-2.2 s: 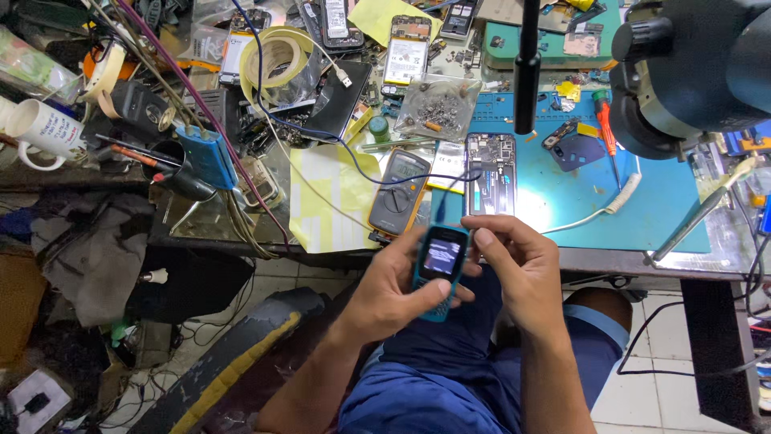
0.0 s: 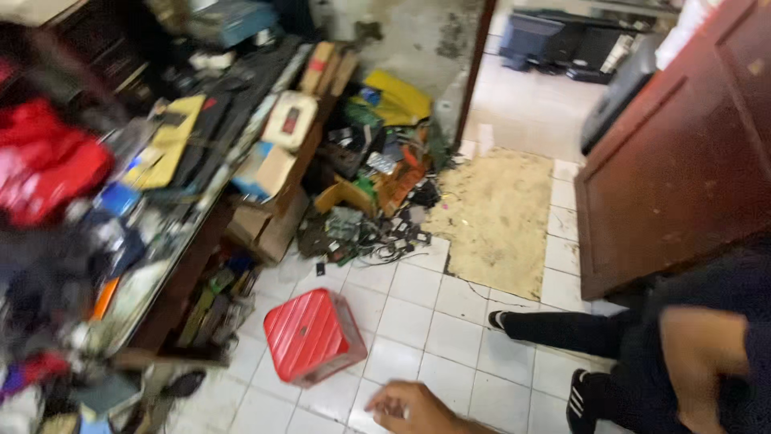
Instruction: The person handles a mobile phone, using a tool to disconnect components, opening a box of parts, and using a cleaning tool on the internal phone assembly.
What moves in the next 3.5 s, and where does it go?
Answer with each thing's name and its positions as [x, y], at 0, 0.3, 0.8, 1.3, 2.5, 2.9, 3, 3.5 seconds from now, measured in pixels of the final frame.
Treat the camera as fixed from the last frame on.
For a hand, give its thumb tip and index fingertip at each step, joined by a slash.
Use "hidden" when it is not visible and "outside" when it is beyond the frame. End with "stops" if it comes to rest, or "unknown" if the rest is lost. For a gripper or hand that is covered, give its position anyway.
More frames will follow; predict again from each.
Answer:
left hand: [428, 407]/[417, 406] [332, 284]/[323, 283] [446, 114]/[435, 110] [563, 3]/[560, 3] [572, 6]/[563, 18] [550, 50]/[534, 65] [540, 70]/[523, 79] [519, 168]/[509, 178]
right hand: [377, 420]/[370, 414] [409, 268]/[404, 260] [558, 122]/[556, 118] outside outside [549, 29]/[543, 38] [529, 73]/[523, 83] [461, 180]/[458, 190]

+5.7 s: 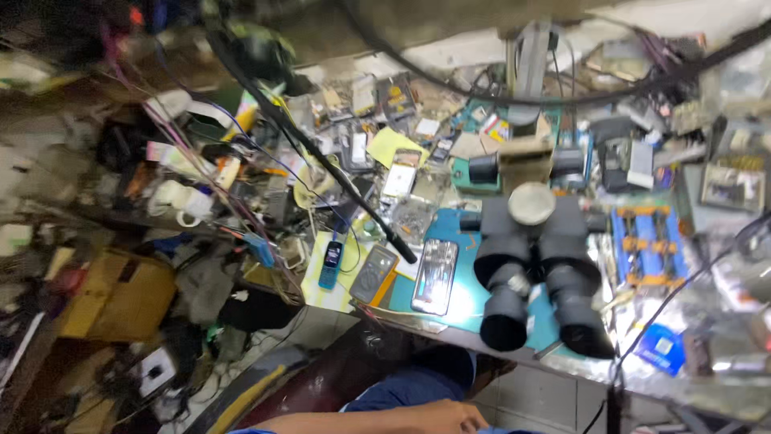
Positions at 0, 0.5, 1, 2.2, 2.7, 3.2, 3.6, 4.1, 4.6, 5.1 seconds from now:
teal keypad phone: [330, 264] [330, 264] [340, 257] [314, 304] [320, 310] [321, 308] [323, 304] [327, 308] [311, 312] [325, 302]
blue charging cable: [331, 207] [331, 207] hidden [308, 211] [324, 222] [324, 225] [328, 230] [328, 230] [326, 217] [332, 232]
left hand: outside/[485, 431] [355, 351]/[365, 344] [346, 270]/[331, 243] [314, 309]/[326, 298] [319, 314]/[331, 304] [322, 325]/[332, 302] [327, 321]/[336, 296] [328, 325]/[339, 300] [309, 329]/[328, 307] [318, 320]/[338, 289]

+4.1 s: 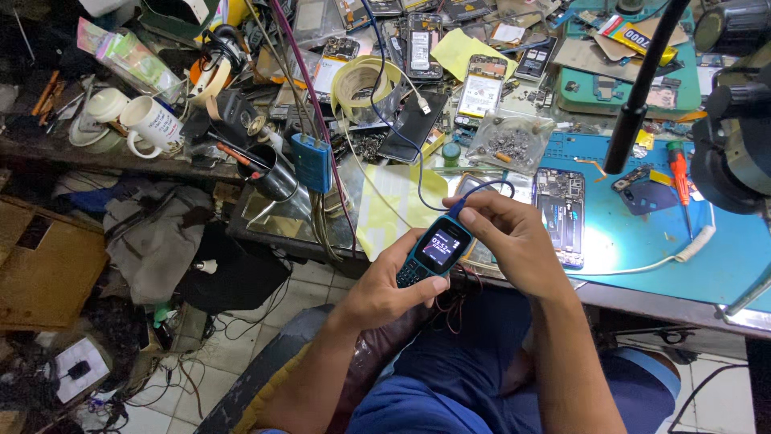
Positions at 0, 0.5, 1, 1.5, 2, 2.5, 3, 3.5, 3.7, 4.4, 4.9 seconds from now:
teal keypad phone: [432, 257] [426, 261] [423, 249] [389, 212] [391, 201] stops
blue charging cable: [414, 147] [406, 129] [425, 149] [445, 171] [445, 175] [449, 188] [458, 183] [456, 188] [454, 188] [437, 198] [412, 173]
opened smartphone with exposed internals: [560, 217] [560, 217] [560, 217] [560, 217] [560, 217] [562, 214] [577, 204] [558, 211] [553, 210] [526, 192] [526, 205]
left hand: [444, 282]/[452, 244] [440, 284]/[451, 251] [427, 274]/[437, 231] [401, 222]/[393, 207] [492, 206]/[473, 197] [576, 244]/[537, 165] [576, 215]/[555, 201] [564, 223]/[570, 210] [556, 235]/[564, 209] [540, 242]/[527, 188] [549, 249]/[540, 204]
right hand: [457, 206]/[447, 199] [460, 218]/[444, 215] [455, 210]/[444, 212] [463, 323]/[453, 286] [515, 335]/[524, 325] [600, 305]/[609, 297] [600, 299]/[608, 295] [550, 267]/[556, 265] [546, 263]/[549, 261] [550, 260]/[532, 289] [544, 268]/[535, 306]

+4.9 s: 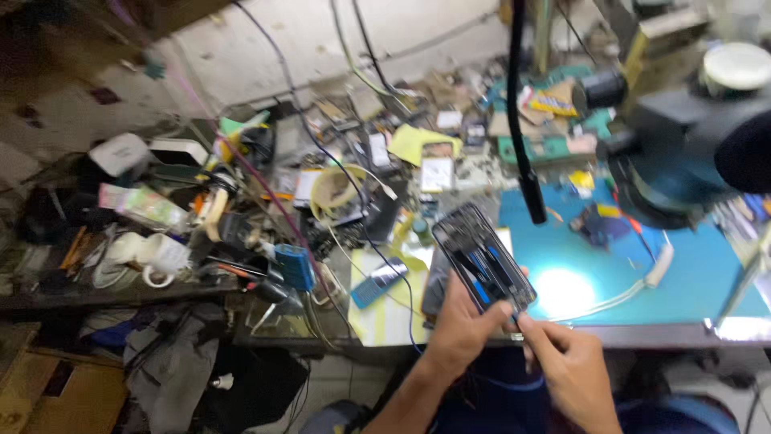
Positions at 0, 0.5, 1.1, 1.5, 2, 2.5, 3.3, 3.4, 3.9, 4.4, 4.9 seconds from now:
opened smartphone with exposed internals: [483, 265] [485, 262] [482, 257] [484, 265] [491, 265] [496, 264] [509, 282] [510, 284] [513, 285] stops
left hand: [513, 302]/[497, 261] [504, 303]/[489, 255] [504, 307]/[484, 253] [503, 311]/[485, 251] [505, 315]/[491, 253] [510, 309]/[502, 254] [513, 335]/[515, 274] [513, 337]/[517, 276] [514, 338]/[523, 277] [508, 336]/[521, 279] [521, 312]/[525, 283]
right hand: [522, 319]/[526, 359] [550, 276]/[548, 271] [508, 305]/[512, 261] [513, 307]/[508, 274] [498, 309]/[496, 294] [507, 307]/[494, 281] [512, 276]/[506, 247] [513, 274]/[507, 255] [511, 277]/[512, 272] [515, 270]/[512, 270] [520, 274]/[516, 276]

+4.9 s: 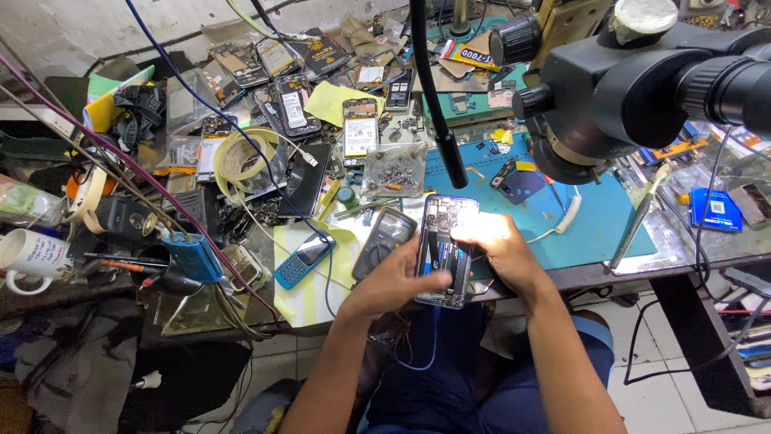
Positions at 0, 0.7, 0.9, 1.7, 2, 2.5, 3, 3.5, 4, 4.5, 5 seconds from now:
opened smartphone with exposed internals: [447, 251] [442, 261] [443, 259] [437, 269] [441, 268] [452, 267] [449, 267] [451, 269] [449, 265] [457, 268] [457, 266]
left hand: [453, 276]/[457, 245] [431, 235]/[417, 271] [432, 235]/[415, 272] [447, 228]/[418, 254] [450, 228]/[429, 253] [456, 223]/[460, 223] [454, 225]/[455, 233] [456, 225]/[455, 235] [456, 222]/[456, 238] [465, 227]/[461, 246] [464, 221]/[465, 238]
right hand: [451, 236]/[448, 239] [439, 243]/[451, 229] [447, 244]/[447, 238] [460, 237]/[451, 230] [479, 235]/[462, 226] [468, 225]/[446, 209] [469, 226]/[446, 217] [472, 226]/[451, 217] [472, 215]/[462, 190] [455, 232]/[449, 227] [456, 229]/[448, 239]

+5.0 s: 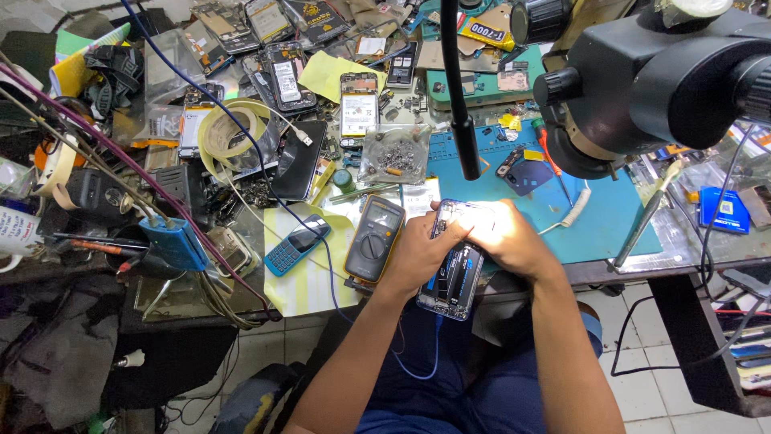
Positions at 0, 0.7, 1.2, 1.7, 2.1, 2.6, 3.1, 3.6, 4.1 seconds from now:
left hand: [465, 213]/[465, 231] [462, 217]/[458, 241] [457, 223]/[452, 248] [456, 231]/[455, 246] [457, 229]/[458, 235] [460, 218]/[453, 237] [470, 223]/[465, 226] [474, 230]/[463, 234] [463, 239]/[455, 238]
right hand: [456, 221]/[447, 230] [461, 220]/[463, 234] [460, 227]/[459, 231] [455, 234]/[465, 247] [451, 231]/[451, 243] [453, 231]/[446, 206] [501, 197]/[454, 193] [471, 224]/[474, 242] [472, 231]/[491, 244]

